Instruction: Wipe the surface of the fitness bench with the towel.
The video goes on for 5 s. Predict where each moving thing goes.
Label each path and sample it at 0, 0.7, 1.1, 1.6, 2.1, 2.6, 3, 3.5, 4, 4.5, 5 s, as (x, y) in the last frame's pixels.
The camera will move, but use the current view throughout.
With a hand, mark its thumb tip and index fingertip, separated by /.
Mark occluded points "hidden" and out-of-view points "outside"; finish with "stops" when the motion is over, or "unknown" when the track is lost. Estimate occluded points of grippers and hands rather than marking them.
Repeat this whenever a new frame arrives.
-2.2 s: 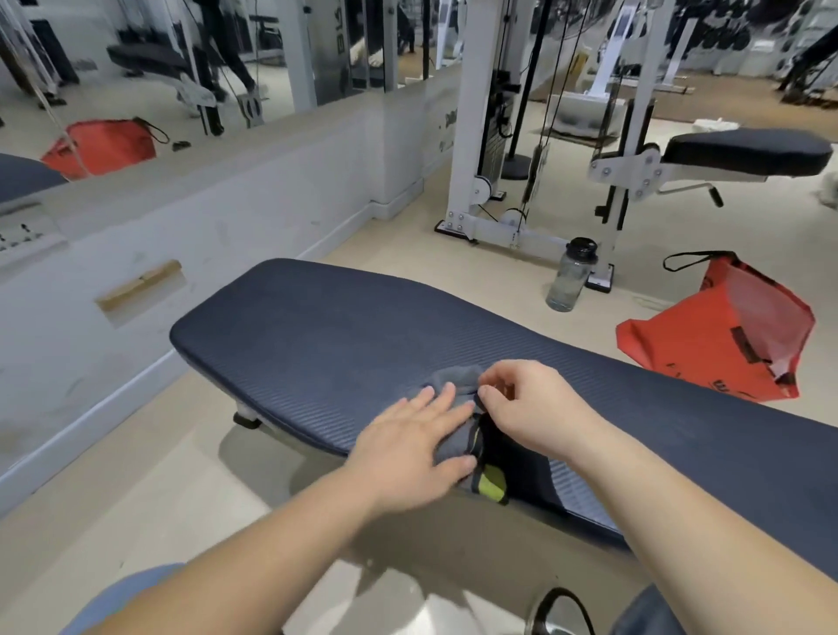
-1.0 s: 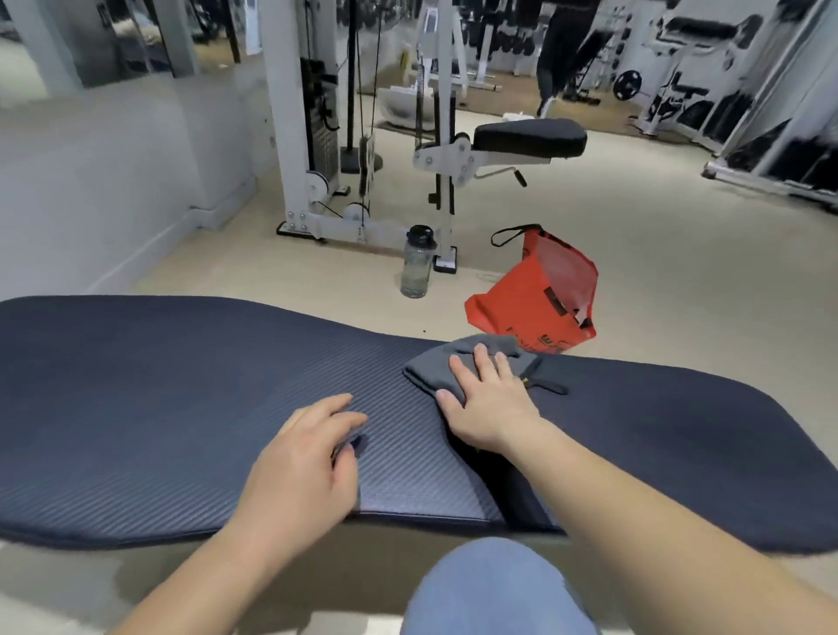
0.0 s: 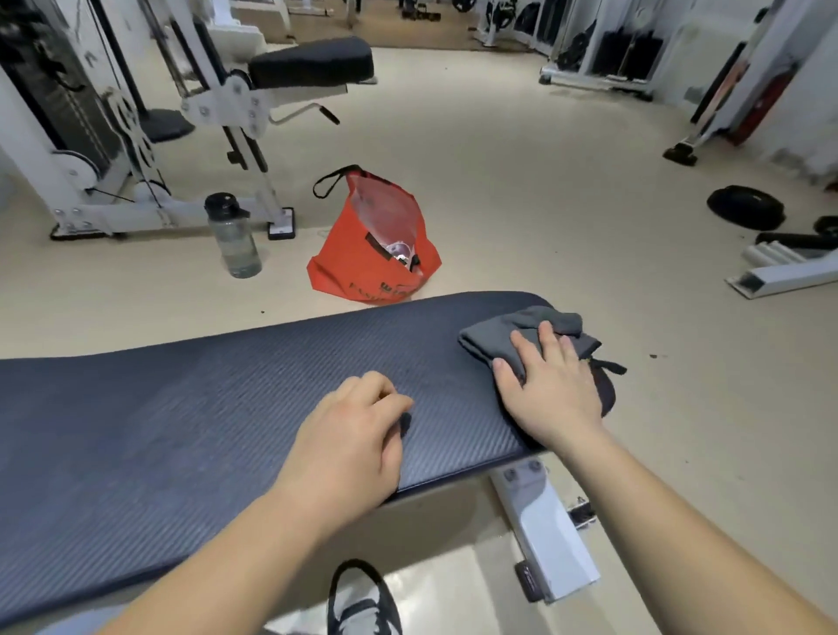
gray towel with green lining: (530, 340) (352, 414) (563, 382) (517, 447) (193, 571) outside outside outside outside outside outside
left hand: (394, 424)/(408, 410) (251, 498)/(276, 468) (297, 529)/(322, 493) (225, 559)/(257, 520) (74, 632)/(104, 599) outside outside outside outside outside outside
right hand: (499, 359)/(516, 334) (331, 473)/(340, 410) (536, 399)/(554, 375) (479, 444)/(517, 453) (108, 578)/(182, 582) outside outside outside outside outside outside

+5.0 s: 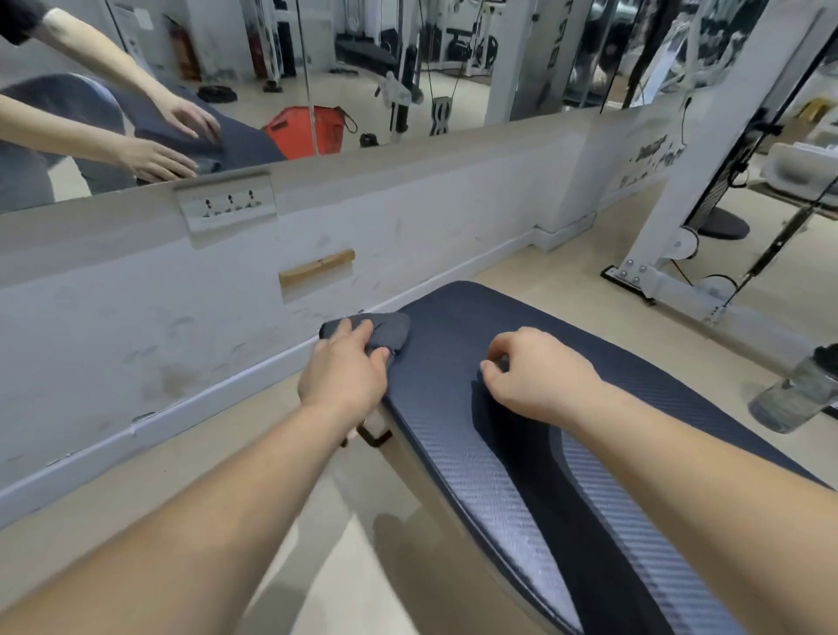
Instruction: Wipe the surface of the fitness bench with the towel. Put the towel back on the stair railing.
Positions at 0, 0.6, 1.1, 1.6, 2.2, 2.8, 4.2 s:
gray towel with green lining: (369, 335) (475, 277) (671, 367) (762, 421) outside hidden outside
left hand: (383, 346)/(372, 322) (470, 279)/(463, 278) (749, 414)/(747, 418) (746, 408)/(768, 414) outside outside outside
right hand: (482, 361)/(488, 369) (611, 334)/(607, 342) (767, 403)/(748, 351) (740, 432)/(726, 422) outside unknown

